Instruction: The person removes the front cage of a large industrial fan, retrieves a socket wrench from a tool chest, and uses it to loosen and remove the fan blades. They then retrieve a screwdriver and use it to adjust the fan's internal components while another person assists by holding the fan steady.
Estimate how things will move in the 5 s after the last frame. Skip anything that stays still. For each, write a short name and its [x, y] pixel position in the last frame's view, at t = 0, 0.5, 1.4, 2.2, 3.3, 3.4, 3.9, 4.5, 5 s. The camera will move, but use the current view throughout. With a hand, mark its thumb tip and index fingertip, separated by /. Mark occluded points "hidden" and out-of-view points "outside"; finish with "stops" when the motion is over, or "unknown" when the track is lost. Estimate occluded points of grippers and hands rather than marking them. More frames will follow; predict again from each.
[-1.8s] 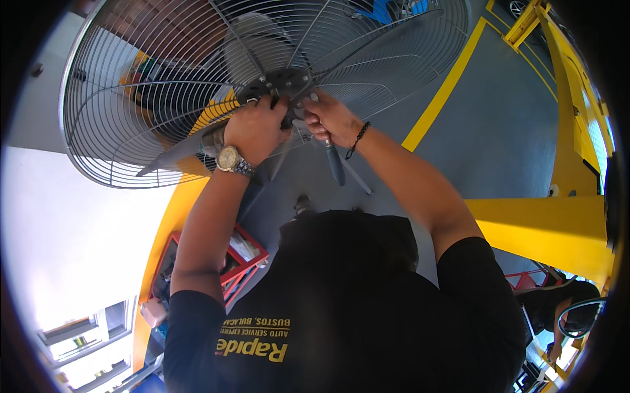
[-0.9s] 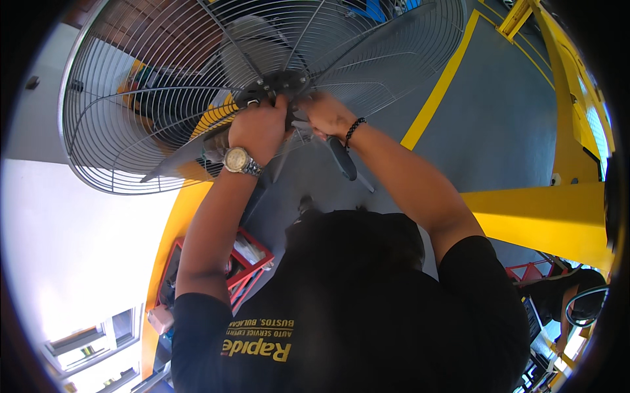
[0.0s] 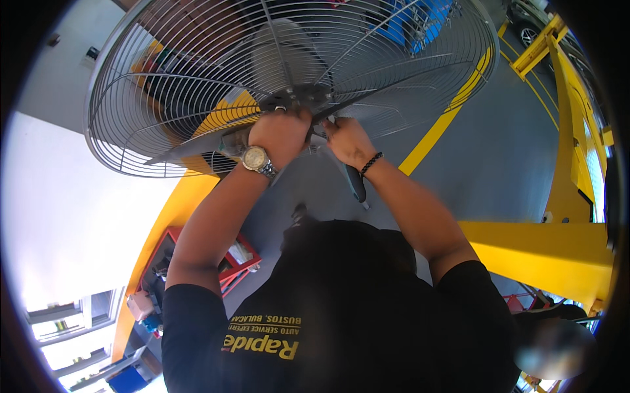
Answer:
black three-blade fan propeller: [311, 122] [315, 120] [313, 124] [323, 122] [298, 128] [297, 127] [293, 123] [308, 125] [311, 123]
ratchet wrench with teal handle: [349, 172] [342, 151] [342, 145] [352, 149] [337, 160] [348, 156] [327, 150] [338, 156] [346, 160]
grey rag: [232, 145] [239, 138] [237, 148] hidden [283, 180] [290, 174] [293, 172] [268, 217] [248, 235]
left hand: [303, 138]/[299, 117] [303, 130]/[301, 117] [309, 141]/[306, 115] [321, 139]/[319, 115] [281, 144]/[273, 119] [291, 135]/[281, 108] [299, 136]/[291, 103] [279, 186]/[274, 168] [256, 208]/[256, 197]
right hand: [325, 124]/[326, 130] [341, 161]/[345, 147] [333, 164]/[344, 161] [347, 163]/[354, 145] [312, 131]/[315, 125] [312, 121]/[320, 108] [306, 125]/[315, 112] [309, 116]/[322, 111] [318, 109]/[324, 104]

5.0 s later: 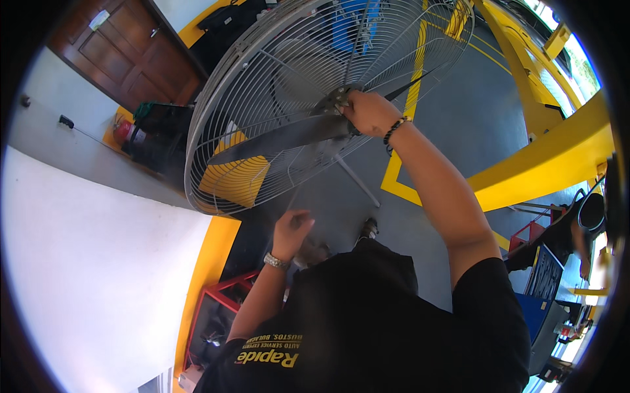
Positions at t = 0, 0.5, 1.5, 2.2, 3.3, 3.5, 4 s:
ratchet wrench with teal handle: [388, 145] [412, 137] [399, 136] [400, 136] [402, 131] [404, 136] [409, 131]
grey rag: [311, 253] [312, 257] [333, 214] [353, 187] [351, 184] [350, 184] [358, 182]
left hand: [311, 223]/[306, 214] [320, 226]/[316, 216] [339, 184]/[334, 167] [359, 140]/[326, 101] [364, 136]/[330, 97] [363, 137]/[330, 98] [363, 128]/[335, 95]
right hand: [352, 109]/[352, 105] [352, 116]/[351, 104] [343, 121]/[342, 110] [339, 118]/[342, 112] [347, 120]/[348, 116] [349, 124]/[352, 119] [355, 118]/[349, 108]

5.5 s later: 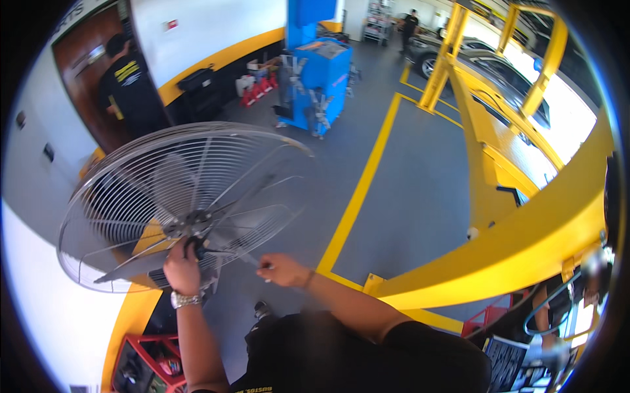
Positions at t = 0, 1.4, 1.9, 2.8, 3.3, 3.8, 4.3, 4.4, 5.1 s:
black three-blade fan propeller: [195, 248] [281, 324] outside outside outside outside outside outside hidden
ratchet wrench with teal handle: [248, 260] [282, 356] outside outside outside outside outside hidden hidden
grey rag: [207, 285] [264, 371] outside outside outside outside hidden hidden hidden
left hand: [190, 245]/[186, 237] [271, 340]/[268, 326] outside outside outside outside outside outside unknown
right hand: [257, 273]/[257, 266] [277, 344]/[292, 307] outside outside outside outside outside outside outside

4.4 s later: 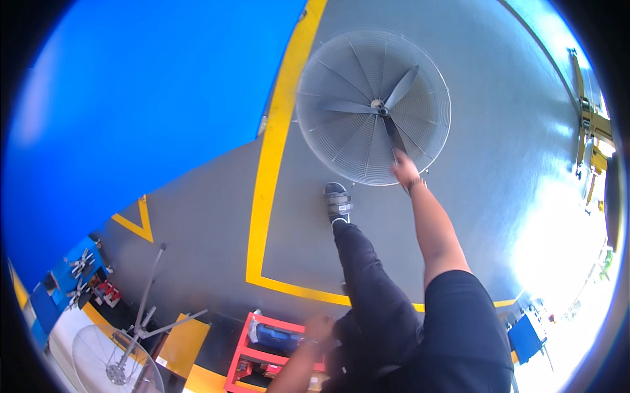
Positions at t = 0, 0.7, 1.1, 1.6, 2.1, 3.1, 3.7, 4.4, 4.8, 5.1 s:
ratchet wrench with teal handle: hidden hidden hidden hidden hidden hidden [543, 331] [548, 333] [549, 332] [556, 319]
grey rag: hidden hidden [493, 301] [474, 308] [517, 328] [565, 298] [562, 307] [561, 314] [543, 325] [545, 321]
left hand: [334, 319]/[329, 319] [486, 357]/[487, 353] [491, 311]/[497, 301] [482, 309]/[484, 297] [517, 333]/[519, 325] [566, 299]/[567, 296] [558, 288]/[559, 284] [560, 317]/[560, 315] [542, 329]/[541, 326] [543, 324]/[542, 324]
right hand: [396, 168]/[401, 156] [301, 307]/[290, 297] [378, 354]/[368, 351] [414, 370]/[405, 371] [458, 353]/[451, 354] [505, 338]/[501, 338] [547, 331]/[546, 331] [543, 339]/[543, 339] [545, 337]/[543, 337] [551, 323]/[550, 323]

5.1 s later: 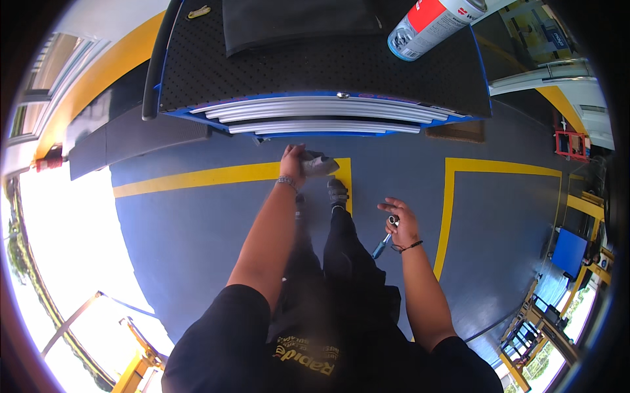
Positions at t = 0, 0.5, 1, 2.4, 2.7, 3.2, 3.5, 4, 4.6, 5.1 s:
ratchet wrench with teal handle: [386, 240] [362, 232] [399, 242] hidden hidden [468, 284] [498, 289] [543, 259] [555, 261] [576, 224]
black and blue screwdriver: hidden hidden [363, 158] [364, 158] [371, 166] [481, 250] [521, 264] [557, 252] [560, 269] [583, 222]
grey rag: [318, 165] [295, 166] [294, 262] [301, 262] [299, 263] [312, 195] [365, 178] [516, 223] hidden hidden
tool drawer with hammers and screwdrivers: [320, 134] [328, 142] [327, 192] [319, 189] [321, 186] [326, 154] [356, 145] hidden hidden hidden
left hand: [302, 146]/[305, 143] [277, 145]/[290, 149] [283, 238]/[292, 244] [287, 241]/[294, 245] [285, 237]/[291, 244] [306, 172]/[305, 180] [375, 161]/[376, 155] [524, 210]/[527, 209] [552, 258]/[550, 255] [573, 222]/[571, 219]
right hand: [393, 210]/[386, 201] [365, 218]/[363, 206] [368, 214]/[373, 203] [358, 143]/[369, 146] [370, 155]/[379, 150] [489, 269]/[488, 255] [511, 279]/[514, 272] [549, 261]/[551, 259] [558, 269]/[557, 273] [579, 230]/[580, 227]

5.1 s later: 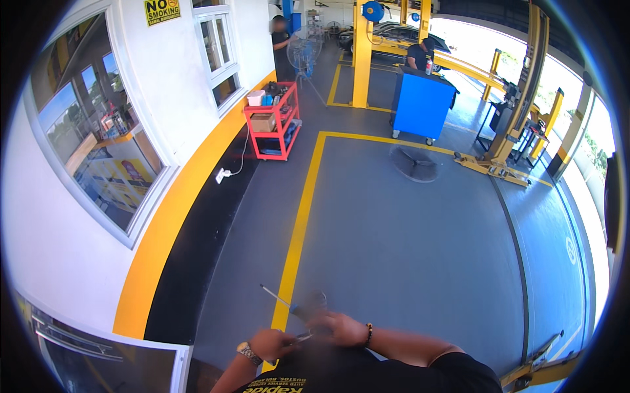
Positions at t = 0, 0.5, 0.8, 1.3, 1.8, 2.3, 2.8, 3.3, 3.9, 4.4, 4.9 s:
ratchet wrench with teal handle: [303, 337] [347, 174] [337, 140] [292, 139] [306, 96] [276, 89] [268, 96] hidden hidden hidden hidden
black and blue screwdriver: [292, 308] [365, 150] [344, 126] [334, 105] [348, 96] [331, 77] [323, 71] [305, 50] stops
grey rag: hidden hidden hidden [290, 150] [306, 104] [288, 96] [282, 100] hidden hidden hidden hidden
left hand: [298, 347]/[295, 343] [340, 179]/[339, 179] [334, 144]/[333, 146] [295, 141]/[293, 143] [306, 98]/[303, 101] [280, 88]/[278, 94] [271, 95]/[267, 97] [297, 56]/[296, 56] [300, 47]/[299, 48] stops
right hand: [316, 335]/[309, 321] [361, 166]/[365, 160] [346, 134]/[348, 129] [339, 108]/[336, 108] [351, 97]/[350, 96] [335, 78]/[333, 77] [326, 71]/[324, 72] [308, 51]/[307, 52] stops

